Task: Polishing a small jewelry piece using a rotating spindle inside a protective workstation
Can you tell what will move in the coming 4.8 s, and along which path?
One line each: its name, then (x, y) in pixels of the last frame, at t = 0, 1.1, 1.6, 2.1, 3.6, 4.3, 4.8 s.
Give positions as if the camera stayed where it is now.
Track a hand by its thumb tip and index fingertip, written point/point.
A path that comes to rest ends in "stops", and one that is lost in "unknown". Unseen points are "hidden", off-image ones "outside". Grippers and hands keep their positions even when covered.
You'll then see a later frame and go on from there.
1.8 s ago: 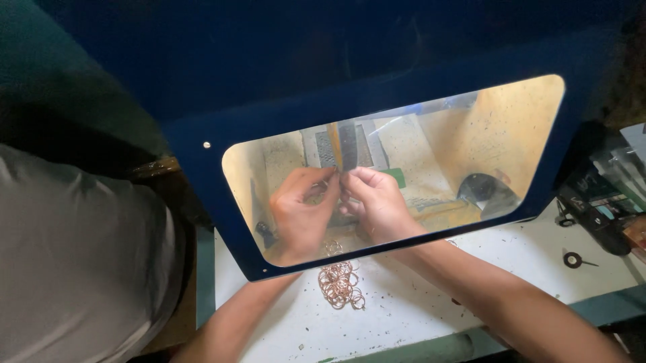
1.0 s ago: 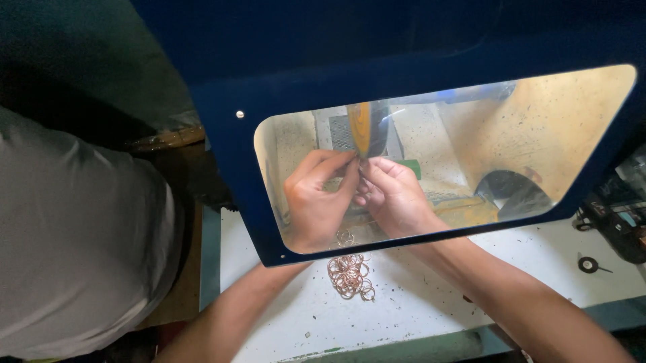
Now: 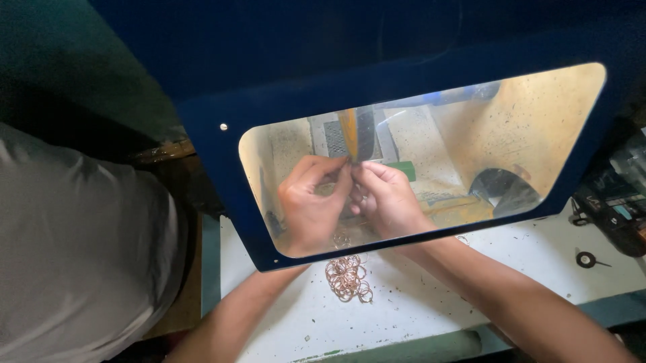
small metal ring: (350, 162) (361, 183) (364, 188) (361, 188) (352, 175) (355, 171) (356, 182)
left hand: (347, 165)/(347, 160) (363, 187)/(359, 185) (368, 189)/(362, 188) (358, 188)/(357, 181) (353, 181)/(345, 163) (350, 166)/(338, 154) (358, 187)/(349, 171)
right hand: (350, 167)/(346, 175) (357, 188)/(349, 183) (363, 189)/(356, 182) (363, 193)/(360, 187) (351, 185)/(347, 176) (359, 167)/(354, 166) (358, 189)/(355, 184)

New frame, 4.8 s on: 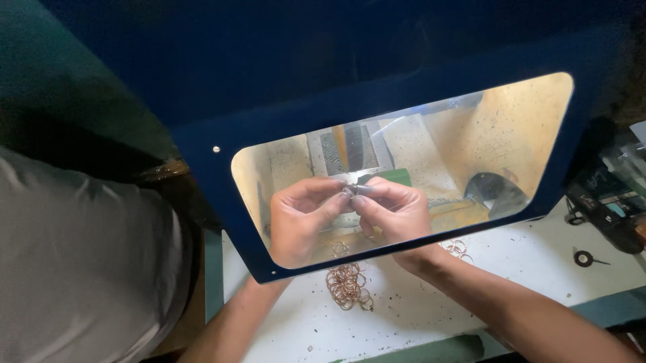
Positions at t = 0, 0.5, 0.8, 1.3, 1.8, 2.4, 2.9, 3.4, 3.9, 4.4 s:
small metal ring: (349, 191) (351, 180) (343, 178) (352, 182) (342, 177) (353, 186) (343, 178) (350, 182) (340, 179) (350, 190)
left hand: (351, 196)/(342, 181) (348, 180)/(343, 179) (341, 179)/(332, 168) (349, 188)/(343, 181) (341, 185)/(327, 162) (351, 187)/(344, 177) (342, 183)/(331, 166) (348, 186)/(340, 180) (340, 181)/(326, 162) (353, 200)/(342, 182)
right hand: (351, 198)/(348, 193) (358, 181)/(351, 181) (346, 185)/(343, 178) (358, 186)/(351, 177) (342, 185)/(340, 175) (358, 191)/(350, 182) (348, 185)/(343, 178) (357, 185)/(349, 179) (344, 183)/(339, 177) (353, 196)/(349, 186)

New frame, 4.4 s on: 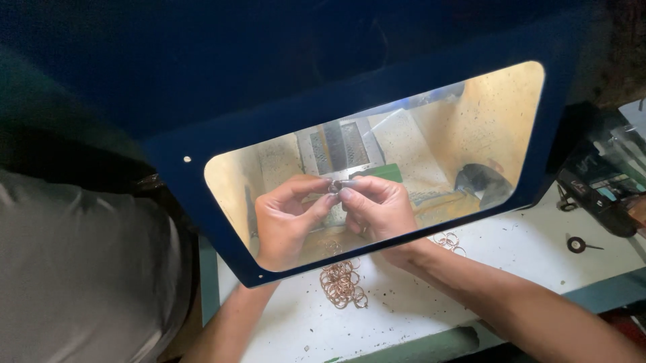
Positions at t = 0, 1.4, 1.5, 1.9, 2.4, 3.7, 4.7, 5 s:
left hand: (338, 198)/(327, 180) (336, 202)/(327, 184) (337, 200)/(329, 188) (340, 196)/(327, 182) (330, 174)/(317, 167) (329, 173)/(321, 167) (331, 175)/(321, 165) (330, 181)/(318, 164)
right hand: (341, 193)/(337, 183) (343, 197)/(338, 184) (342, 197)/(339, 188) (347, 185)/(340, 185) (338, 177)/(331, 170) (339, 175)/(333, 173) (343, 174)/(336, 173) (337, 179)/(333, 176)

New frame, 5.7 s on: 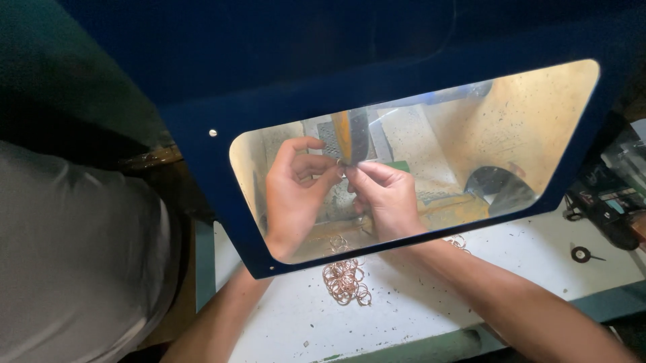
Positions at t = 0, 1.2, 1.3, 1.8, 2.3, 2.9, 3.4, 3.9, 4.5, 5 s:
small metal ring: (342, 169) (357, 183) (358, 174) (343, 169) (348, 185) (350, 171) (346, 177) (351, 178) (340, 169) (351, 175)
left hand: (340, 169)/(322, 144) (355, 186)/(347, 177) (351, 176)/(344, 168) (340, 166)/(332, 159) (343, 185)/(340, 175) (343, 170)/(335, 161) (344, 183)/(333, 160) (349, 179)/(343, 171) (341, 175)/(328, 155) (348, 177)/(342, 168)
right hand: (344, 169)/(345, 166) (366, 184)/(356, 178) (366, 177)/(356, 171) (347, 172)/(342, 168) (356, 189)/(351, 181) (354, 170)/(348, 170) (345, 187)/(343, 176) (357, 185)/(351, 179) (341, 176)/(340, 172) (360, 179)/(352, 172)

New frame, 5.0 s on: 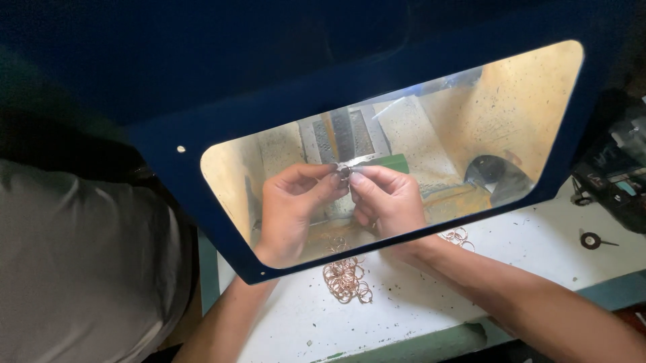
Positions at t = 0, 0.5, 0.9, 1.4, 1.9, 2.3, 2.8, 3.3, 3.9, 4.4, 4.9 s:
small metal ring: (344, 174) (336, 171) (338, 175) (338, 167) (337, 167) (335, 168) (347, 181) (341, 173) (331, 164) (339, 179) (342, 169)
left hand: (339, 177)/(334, 168) (334, 174)/(328, 162) (334, 175)/(330, 165) (338, 167)/(330, 160) (339, 166)/(331, 160) (335, 167)/(322, 157) (349, 186)/(340, 178) (339, 170)/(337, 166) (333, 170)/(328, 165) (340, 181)/(333, 174) (340, 169)/(318, 155)
right hand: (353, 177)/(346, 171) (338, 175)/(338, 169) (343, 181)/(340, 174) (340, 166)/(340, 165) (345, 169)/(344, 170) (341, 168)/(338, 166) (357, 179)/(351, 173) (346, 165)/(342, 169) (337, 166)/(335, 172) (348, 178)/(346, 176) (350, 171)/(348, 168)

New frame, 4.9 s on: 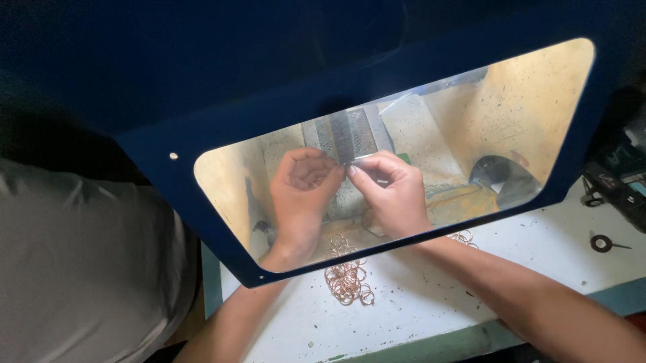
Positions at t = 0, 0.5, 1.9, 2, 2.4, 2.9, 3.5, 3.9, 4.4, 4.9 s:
left hand: (342, 168)/(320, 153) (336, 166)/(314, 153) (342, 172)/(316, 149) (339, 168)/(313, 150) (335, 168)/(309, 150) (339, 180)/(314, 155) (350, 182)/(345, 174) (340, 168)/(335, 164) (335, 169)/(332, 162) (347, 166)/(354, 166)
right hand: (352, 169)/(351, 166) (344, 166)/(344, 165) (351, 170)/(351, 167) (350, 168)/(350, 165) (342, 166)/(344, 167) (342, 174)/(345, 172) (355, 174)/(353, 170) (347, 166)/(347, 166) (337, 171)/(339, 171) (344, 175)/(342, 170)

